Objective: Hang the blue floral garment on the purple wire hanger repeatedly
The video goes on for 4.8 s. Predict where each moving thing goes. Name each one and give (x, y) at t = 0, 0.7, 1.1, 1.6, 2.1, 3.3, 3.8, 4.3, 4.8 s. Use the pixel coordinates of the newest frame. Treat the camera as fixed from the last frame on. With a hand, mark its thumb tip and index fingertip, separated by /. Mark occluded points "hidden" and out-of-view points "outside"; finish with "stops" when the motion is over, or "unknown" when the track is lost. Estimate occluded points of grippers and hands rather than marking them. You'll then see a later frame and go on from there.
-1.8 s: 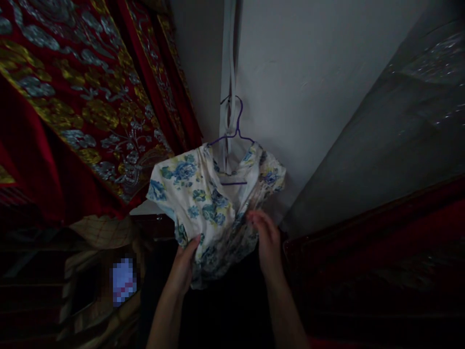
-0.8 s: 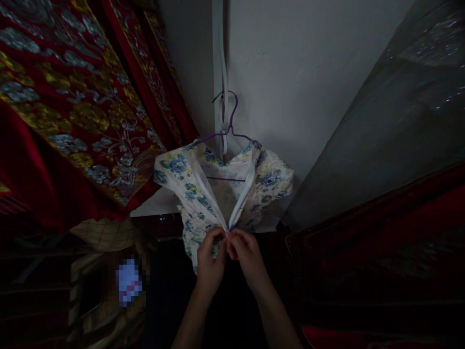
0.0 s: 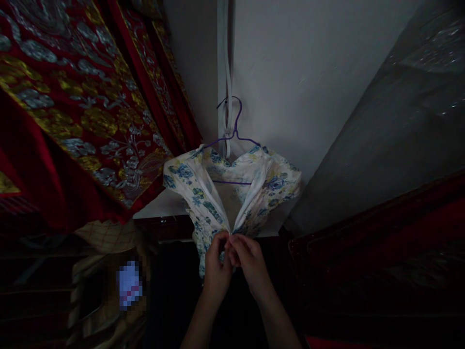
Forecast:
blue floral garment: (229, 207) (230, 207) (231, 208) (231, 208) (229, 207) (231, 208) (233, 204) (239, 204) (214, 204)
left hand: (232, 243)/(233, 239) (235, 245)/(236, 242) (235, 245)/(237, 243) (236, 245)/(238, 242) (240, 248)/(242, 249) (243, 247)/(246, 250) (250, 249)/(253, 252) (235, 175)/(236, 164) (136, 174)/(137, 177)
right hand: (229, 234)/(227, 248) (233, 234)/(229, 247) (233, 232)/(230, 246) (233, 232)/(231, 246) (240, 214)/(239, 227) (248, 214)/(249, 224) (253, 158)/(252, 169) (248, 166)/(252, 179) (230, 224)/(237, 237)

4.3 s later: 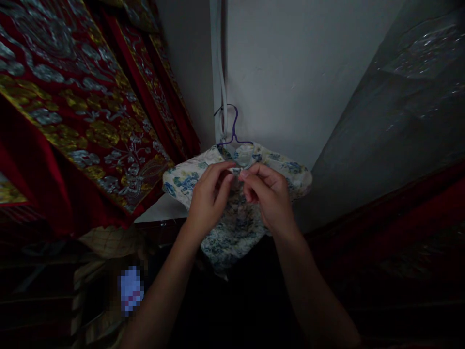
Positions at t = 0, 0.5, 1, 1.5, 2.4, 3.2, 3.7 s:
blue floral garment: (235, 207) (213, 208) (229, 231) (230, 253) (222, 227) (239, 208) (237, 212)
left hand: (231, 180)/(232, 170) (138, 182)/(138, 184) (190, 222)/(194, 224) (234, 226)/(235, 193) unknown
right hand: (243, 172)/(247, 184) (228, 227)/(235, 238) (222, 242)/(227, 255) (248, 220)/(215, 220) (253, 192)/(248, 193) (286, 183)/(305, 153) (286, 186)/(293, 172)

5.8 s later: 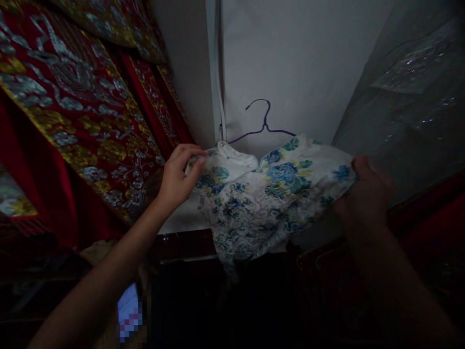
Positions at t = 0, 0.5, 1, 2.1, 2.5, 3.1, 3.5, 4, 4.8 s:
blue floral garment: (258, 199) (209, 264) (209, 255) (235, 216) (229, 212) (228, 213) (230, 213) (232, 213) (221, 214)
purple wire hanger: (264, 138) (200, 219) hidden (219, 165) stops
left hand: (206, 161)/(208, 159) (202, 244)/(210, 250) unknown
right hand: (353, 153)/(353, 169) (245, 257)/(238, 219) (275, 184)/(275, 193) (287, 195)/(296, 192) (239, 252)/(239, 262) (234, 257)/(237, 255) (237, 260)/(242, 267) (245, 259)/(253, 263) (223, 166)/(229, 176)

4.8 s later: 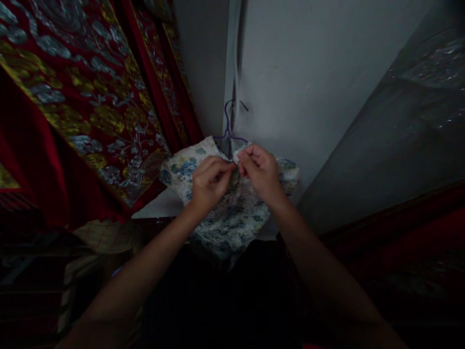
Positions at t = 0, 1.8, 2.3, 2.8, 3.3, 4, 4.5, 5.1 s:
blue floral garment: (230, 202) (226, 255) (233, 240) (219, 226) (221, 219) (238, 201) (225, 204) (239, 253)
purple wire hanger: (229, 139) (229, 139) (229, 139) (229, 139) (237, 150) (235, 137) (224, 138) (220, 179)
left hand: (233, 168)/(235, 171) (274, 319)/(286, 307) (216, 245)/(208, 250) (182, 217)/(179, 225) (193, 164)/(199, 156) (180, 153)/(180, 155) (185, 147)/(181, 149) (193, 169)/(188, 168)
right hand: (236, 149)/(240, 162) (241, 223)/(224, 232) (235, 206)/(233, 205) (252, 192)/(244, 189) (253, 196)/(243, 182) unknown

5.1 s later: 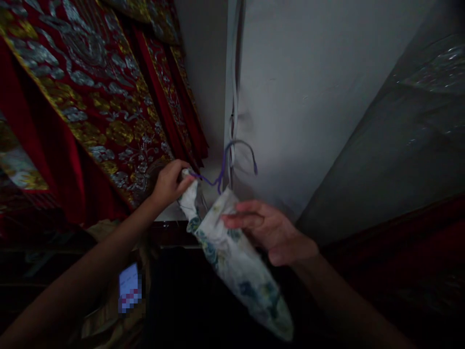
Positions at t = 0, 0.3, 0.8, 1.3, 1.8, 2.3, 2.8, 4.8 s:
blue floral garment: (232, 254) (203, 264) (167, 274) (219, 193) (221, 218) (221, 218) (231, 210) (241, 237)
purple wire hanger: (219, 184) (192, 209) (200, 206) (247, 132) (240, 152) stops
left hand: (195, 174)/(191, 174) (214, 174)/(218, 188) (233, 202)/(236, 190) (194, 220)/(201, 213) (207, 249)/(208, 247) (205, 251)/(193, 241) (240, 253)/(242, 258) (213, 235)/(217, 240)
right hand: (277, 266)/(237, 209) (241, 261)/(223, 229) (233, 233)/(235, 200) (268, 173)/(277, 157) (260, 232)/(258, 231) (238, 246)/(237, 263) (242, 240)/(240, 255) (244, 234)/(238, 247)

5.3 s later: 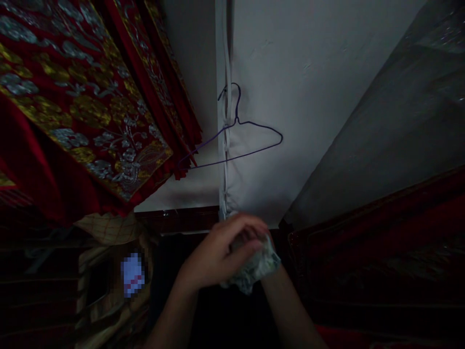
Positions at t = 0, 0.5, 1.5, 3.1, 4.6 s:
blue floral garment: (254, 264) (241, 249) (233, 205) (253, 187) (239, 196)
purple wire hanger: (235, 135) (235, 135) (251, 141) (254, 113) (233, 136)
left hand: (260, 242)/(266, 231) (212, 257)/(207, 252) (194, 171)/(200, 166) (202, 132)/(205, 128) (232, 218)/(233, 221)

